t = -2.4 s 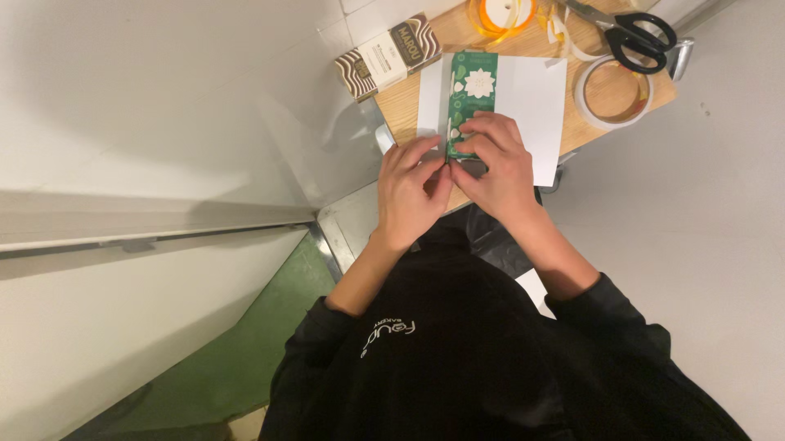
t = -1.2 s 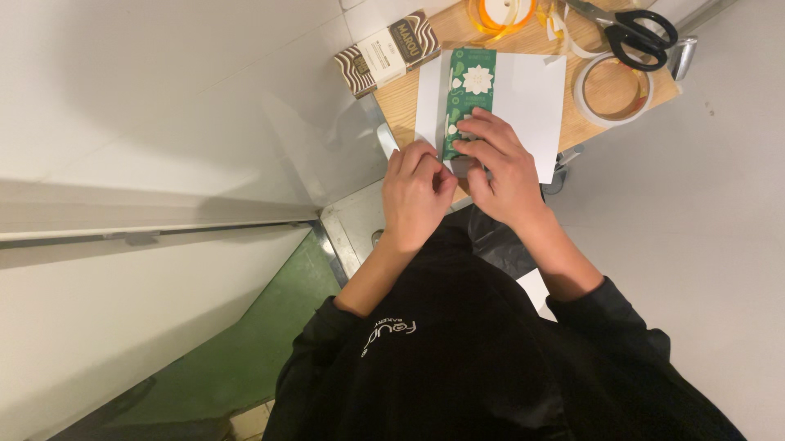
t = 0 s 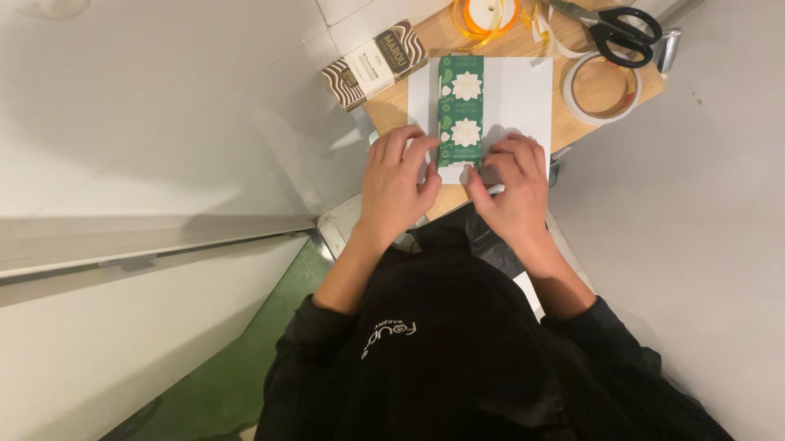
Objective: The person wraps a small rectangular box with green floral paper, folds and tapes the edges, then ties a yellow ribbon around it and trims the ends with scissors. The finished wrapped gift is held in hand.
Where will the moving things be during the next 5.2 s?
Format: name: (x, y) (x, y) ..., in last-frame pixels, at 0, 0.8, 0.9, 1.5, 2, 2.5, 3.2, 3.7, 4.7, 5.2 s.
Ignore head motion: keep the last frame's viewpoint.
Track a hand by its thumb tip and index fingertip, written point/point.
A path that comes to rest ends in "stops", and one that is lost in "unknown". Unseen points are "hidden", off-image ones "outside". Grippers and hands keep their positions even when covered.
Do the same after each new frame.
left hand: (432, 167)/(433, 141) (463, 166)/(490, 126) (464, 167)/(490, 127) (466, 163)/(488, 119) (466, 164)/(479, 110) (464, 164)/(480, 112) (452, 163)/(480, 110) (451, 162)/(480, 111) (465, 162)/(481, 110) (462, 163)/(481, 111)
right hand: (471, 172)/(487, 167) (473, 185)/(479, 168) (473, 184)/(480, 168) (492, 169)/(485, 155) (486, 163)/(479, 149) (483, 168)/(482, 155) (469, 163)/(486, 158) (474, 163)/(466, 148) (484, 165)/(492, 153) (479, 166)/(489, 153)

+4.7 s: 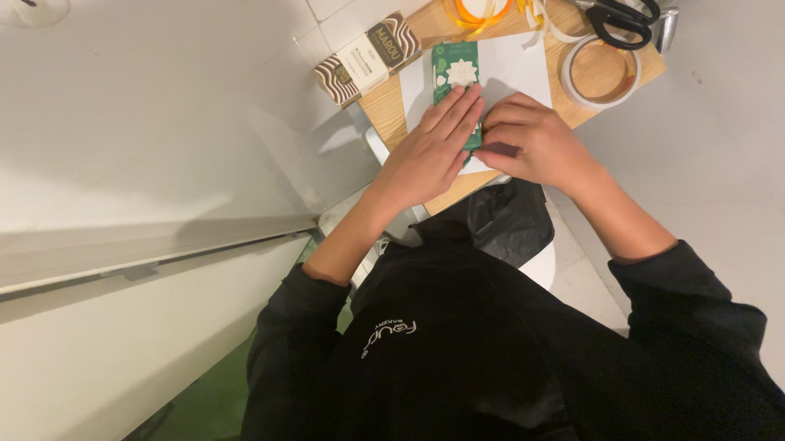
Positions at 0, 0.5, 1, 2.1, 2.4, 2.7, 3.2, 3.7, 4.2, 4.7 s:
left hand: (465, 155)/(479, 102) (462, 156)/(479, 102) (464, 156)/(480, 100) (456, 148)/(478, 103) (453, 152)/(478, 107) (455, 157)/(477, 107) (428, 152)/(466, 126) (430, 158)/(451, 126) stops
right hand: (484, 158)/(492, 145) (479, 159)/(489, 145) (482, 164)/(489, 151) (477, 174)/(475, 159) (478, 174)/(475, 159) (475, 180)/(465, 167) (474, 158)/(469, 137) (471, 155)/(466, 135) (447, 154)/(465, 140) (454, 150)/(462, 137)

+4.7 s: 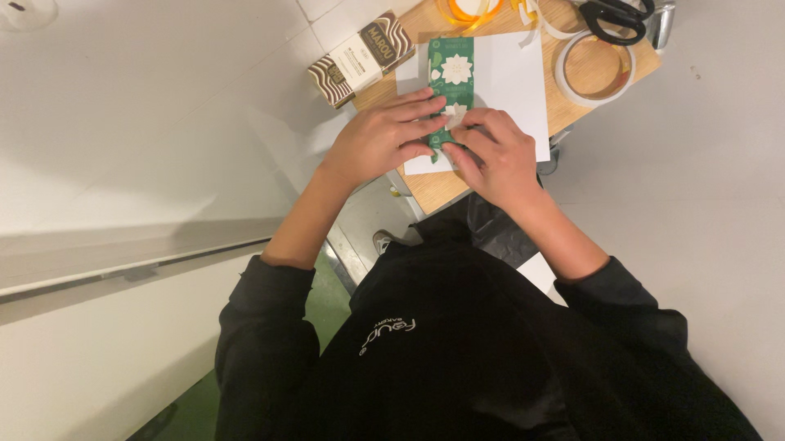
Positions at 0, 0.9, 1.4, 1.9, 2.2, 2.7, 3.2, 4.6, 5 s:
box wrapped in green floral paper: (451, 93) (450, 93) (450, 94) (451, 93) (449, 93) (448, 93) (447, 88) (457, 104) (450, 123)
left hand: (428, 156)/(445, 122) (436, 153)/(440, 124) (431, 154)/(441, 126) (430, 151)/(441, 125) (430, 152)/(438, 127) (438, 149)/(444, 128) (473, 117)/(475, 107) (446, 138)/(442, 71) (418, 127)/(468, 113)
right hand: (447, 148)/(455, 135) (461, 153)/(457, 136) (449, 150)/(459, 137) (446, 152)/(459, 136) (451, 152)/(458, 135) (469, 158)/(461, 138) (427, 203)/(442, 175) (511, 146)/(512, 139) (516, 149)/(518, 142)

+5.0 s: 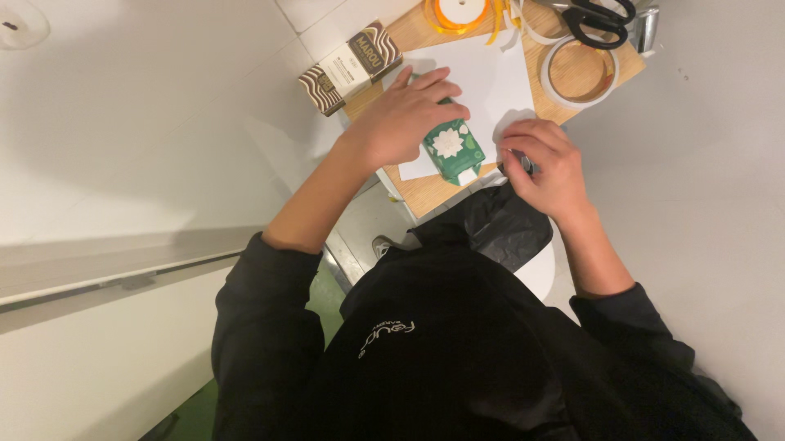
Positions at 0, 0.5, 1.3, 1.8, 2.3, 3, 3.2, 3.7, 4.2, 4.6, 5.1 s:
box wrapped in green floral paper: (440, 129) (447, 110) stops
white tape roll: (579, 72) (577, 76) (501, 88) (522, 110) (510, 129) (455, 137) (467, 151) (466, 146) (461, 136) (458, 134) (449, 148)
left hand: (410, 133)/(458, 118) (408, 128)/(462, 94) (501, 146)/(507, 124) (487, 159)/(495, 129) (496, 185)/(496, 166) (490, 178)/(481, 160) (494, 196)/(484, 172) (478, 194)/(474, 174) (481, 185)/(473, 169) (480, 183)/(475, 163) (478, 164)/(485, 141)
right hand: (506, 152)/(507, 145) (553, 111)/(561, 91) (516, 133)/(512, 124) (517, 173)/(572, 91) (522, 167)/(552, 107) (494, 189)/(506, 150) (503, 160)/(513, 142) (504, 164)/(512, 138) (497, 167)/(515, 139) (493, 159)/(500, 135) (507, 152)/(510, 146)

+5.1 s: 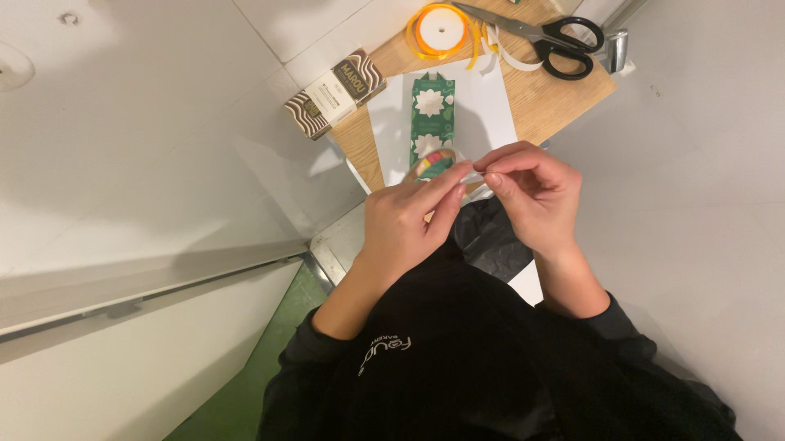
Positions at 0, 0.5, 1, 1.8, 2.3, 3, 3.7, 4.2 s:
white tape roll: (432, 174) (399, 160) (392, 122) (402, 124) (400, 125) (365, 58) (390, 96) (450, 132)
black-handled scissors: (538, 34) (536, 33) (556, 64) (493, 151) (493, 149) (504, 155) (534, 142) (522, 128)
left hand: (461, 187)/(466, 166) (436, 140)/(439, 127) (419, 107)/(419, 106) (416, 97)/(420, 99) (415, 107)/(417, 106) (413, 105)/(318, 26) (405, 119)/(374, 50) (445, 173)/(429, 82)
right hand: (489, 175)/(491, 169) (571, 62)/(570, 31) (555, 98)/(558, 57) (485, 190)/(494, 145) (488, 183)/(503, 142) (513, 175)/(515, 141) (504, 177)/(522, 135) (499, 174)/(511, 126)

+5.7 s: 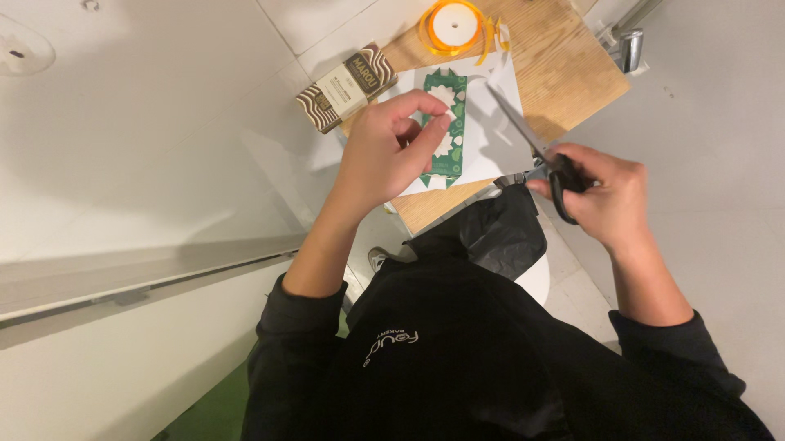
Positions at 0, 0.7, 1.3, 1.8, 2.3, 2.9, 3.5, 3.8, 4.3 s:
white tape roll: (405, 137) (536, 56) stops
black-handled scissors: (545, 157) (665, 159) (604, 160) (558, 50) (538, 34) (537, 51) stops
small piece of white tape: hidden hidden (554, 85) (411, 99) (418, 170) (436, 194) (439, 178) stops
left hand: (448, 123)/(449, 121) (521, 95)/(565, 79) (545, 92)/(540, 90) (413, 111)/(410, 108) (412, 177)/(414, 171) (431, 196)/(424, 175) (436, 179)/(420, 168) (437, 180)/(422, 170) (434, 178)/(416, 164)
right hand: (533, 180)/(556, 154) (632, 178)/(664, 170) (597, 171)/(625, 158) (571, 86)/(585, 63) (553, 62)/(557, 57) (444, 195)/(449, 195) (443, 185)/(449, 184) (443, 186)/(448, 183) (439, 186)/(451, 190)

